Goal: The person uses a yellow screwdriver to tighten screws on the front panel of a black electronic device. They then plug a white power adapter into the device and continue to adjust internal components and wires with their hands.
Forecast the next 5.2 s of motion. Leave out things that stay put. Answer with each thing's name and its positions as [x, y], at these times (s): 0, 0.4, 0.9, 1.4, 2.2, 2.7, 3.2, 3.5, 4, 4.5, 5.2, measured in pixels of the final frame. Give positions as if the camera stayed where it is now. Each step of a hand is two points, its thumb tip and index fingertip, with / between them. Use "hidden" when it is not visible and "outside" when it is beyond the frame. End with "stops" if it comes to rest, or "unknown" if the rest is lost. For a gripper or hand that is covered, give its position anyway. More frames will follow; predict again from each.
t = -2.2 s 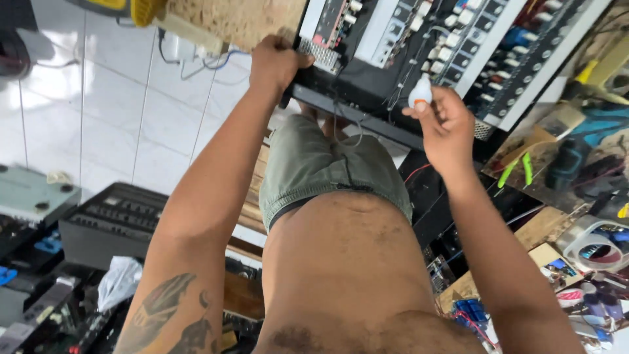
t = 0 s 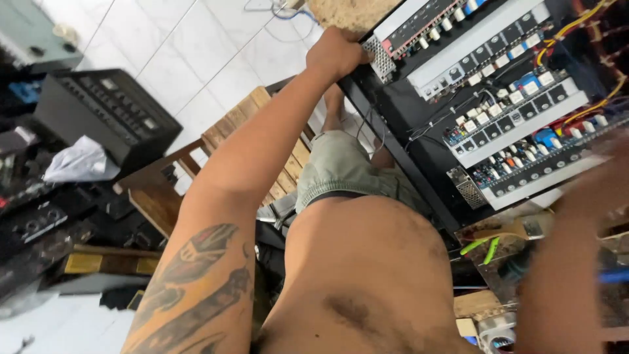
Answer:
yellow and black screwdriver: hidden [581, 201] [581, 201] [581, 201] [581, 201] [581, 201] [582, 203] [573, 201] [610, 238] [482, 157] [425, 75]
left hand: [371, 57]/[365, 39] [370, 51]/[366, 45] [369, 49]/[367, 43] [370, 48]/[368, 41] [371, 50]/[364, 38] [372, 55]/[357, 53] [363, 53]/[354, 53] [374, 56]/[353, 62] [376, 57]/[361, 58] [374, 57]/[366, 51] [376, 56]/[366, 48]
right hand: [582, 123]/[576, 122] [387, 89]/[382, 70] [384, 77]/[388, 100] [384, 78]/[384, 103] [384, 108]/[384, 73] [380, 100]/[378, 78] [569, 210]/[575, 213] [553, 207]/[569, 216] [596, 245]/[610, 247] [482, 167]/[514, 159] [422, 81]/[429, 59]

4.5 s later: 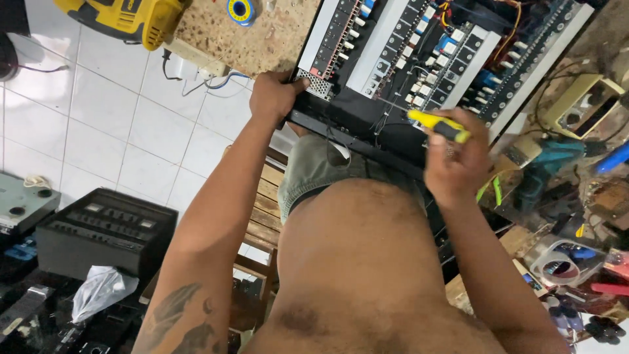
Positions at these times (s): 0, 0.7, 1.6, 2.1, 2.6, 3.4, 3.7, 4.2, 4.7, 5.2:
yellow and black screwdriver: [434, 122] [354, 77] [344, 88] [342, 88] [344, 97] [355, 93] [351, 88] hidden hidden hidden
right hand: [437, 132]/[458, 113] [354, 85]/[350, 65] [345, 97]/[347, 84] [347, 88]/[361, 91] [339, 97]/[351, 107] [343, 109]/[360, 102] [339, 96]/[348, 96] [340, 100]/[348, 108] [344, 115]/[347, 112] [344, 110]/[351, 116]

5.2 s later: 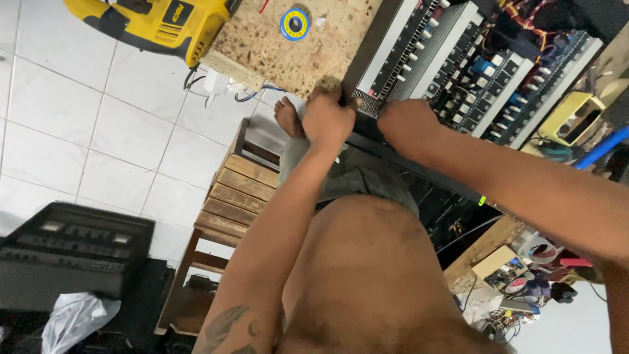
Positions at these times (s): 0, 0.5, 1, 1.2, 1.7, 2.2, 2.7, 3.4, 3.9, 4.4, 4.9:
yellow and black screwdriver: hidden hidden hidden hidden hidden hidden [454, 126] [498, 185] [536, 201] [526, 197] [492, 219]
left hand: [361, 97]/[341, 94] [362, 97]/[340, 92] [363, 98]/[340, 91] [361, 99]/[339, 88] [361, 99]/[340, 87] [362, 100]/[342, 91] [361, 98]/[343, 91] [353, 99]/[338, 86] [357, 102]/[344, 108] [360, 101]/[348, 100] [333, 120]/[334, 116]
right hand: [391, 125]/[399, 131] [381, 120]/[394, 132] [378, 121]/[390, 133] [377, 118]/[390, 132] [378, 117]/[391, 132] [377, 113]/[388, 125] [449, 124]/[448, 107] [499, 189]/[495, 178] [539, 202]/[530, 196] [526, 199]/[517, 195] [496, 220]/[486, 217]

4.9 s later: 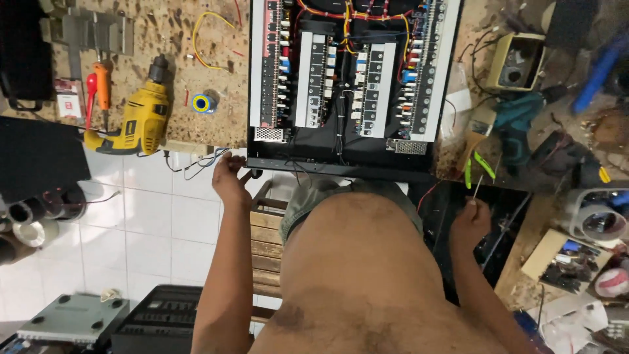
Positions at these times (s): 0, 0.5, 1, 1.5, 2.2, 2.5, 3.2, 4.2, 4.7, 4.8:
yellow and black screwdriver: [474, 200] [439, 193] [441, 193] [438, 192] [476, 201] [471, 189] [469, 190] hidden hidden hidden
left hand: [229, 157]/[237, 154] [241, 160]/[260, 164] [235, 158]/[254, 167] [240, 161]/[255, 167] [243, 193]/[251, 194] [246, 186]/[250, 177] [283, 155]/[277, 136] [250, 263]/[252, 263] [239, 216]/[245, 214] [242, 226]/[252, 224]
right hand: [477, 200]/[469, 200] [428, 187]/[431, 192] [420, 183]/[429, 188] [421, 182]/[427, 189] [471, 201]/[463, 198] [483, 181]/[474, 176] [478, 184]/[472, 174] [449, 115]/[447, 111] unknown

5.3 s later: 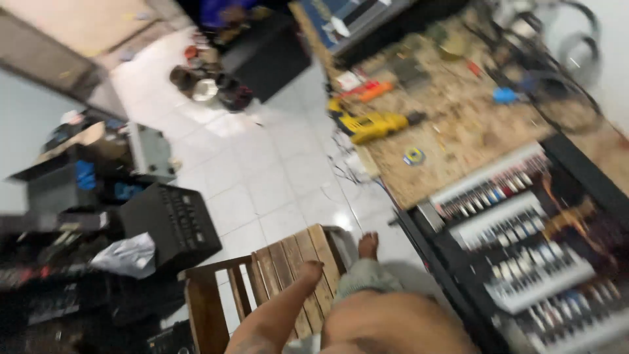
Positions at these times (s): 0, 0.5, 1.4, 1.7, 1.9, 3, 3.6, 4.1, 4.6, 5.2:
thin black wire with white connector: [439, 269] [439, 269] [439, 269] [439, 269] [439, 271] [446, 246] [434, 238] [436, 246] [439, 250] [464, 255]
left hand: [321, 262]/[323, 265] [407, 222]/[402, 205] [420, 220]/[421, 197] [420, 264]/[453, 239] [426, 274]/[444, 254] [437, 258]/[453, 244] [429, 254]/[445, 237] [430, 262]/[450, 243] [428, 264]/[456, 246] [462, 241]/[472, 233]
right hand: [555, 302]/[571, 303] outside outside outside outside outside [450, 258]/[455, 241] [447, 255]/[444, 247] [519, 277]/[517, 257] [483, 247]/[495, 239]

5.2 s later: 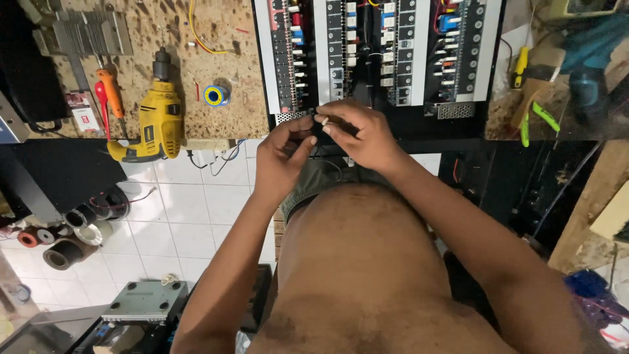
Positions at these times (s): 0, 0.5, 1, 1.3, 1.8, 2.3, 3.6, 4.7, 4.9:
thin black wire with white connector: [326, 152] [305, 144] [288, 122] [290, 107] [322, 146] [322, 141] [330, 137] [324, 150] [326, 155]
left hand: [313, 137]/[309, 120] [303, 127]/[299, 123] [286, 117]/[285, 114] [289, 107]/[287, 105] [279, 114]/[275, 115] [280, 111]/[275, 110] [294, 103]/[291, 99] [281, 76]/[265, 62] [280, 75]/[267, 61]
right hand: [327, 122]/[322, 108] [329, 139]/[311, 84] [350, 122]/[345, 117] [348, 119]/[343, 111] [339, 128]/[337, 116] [343, 125]/[340, 117] [348, 114]/[346, 102] [318, 56]/[315, 64] [317, 65]/[319, 71]

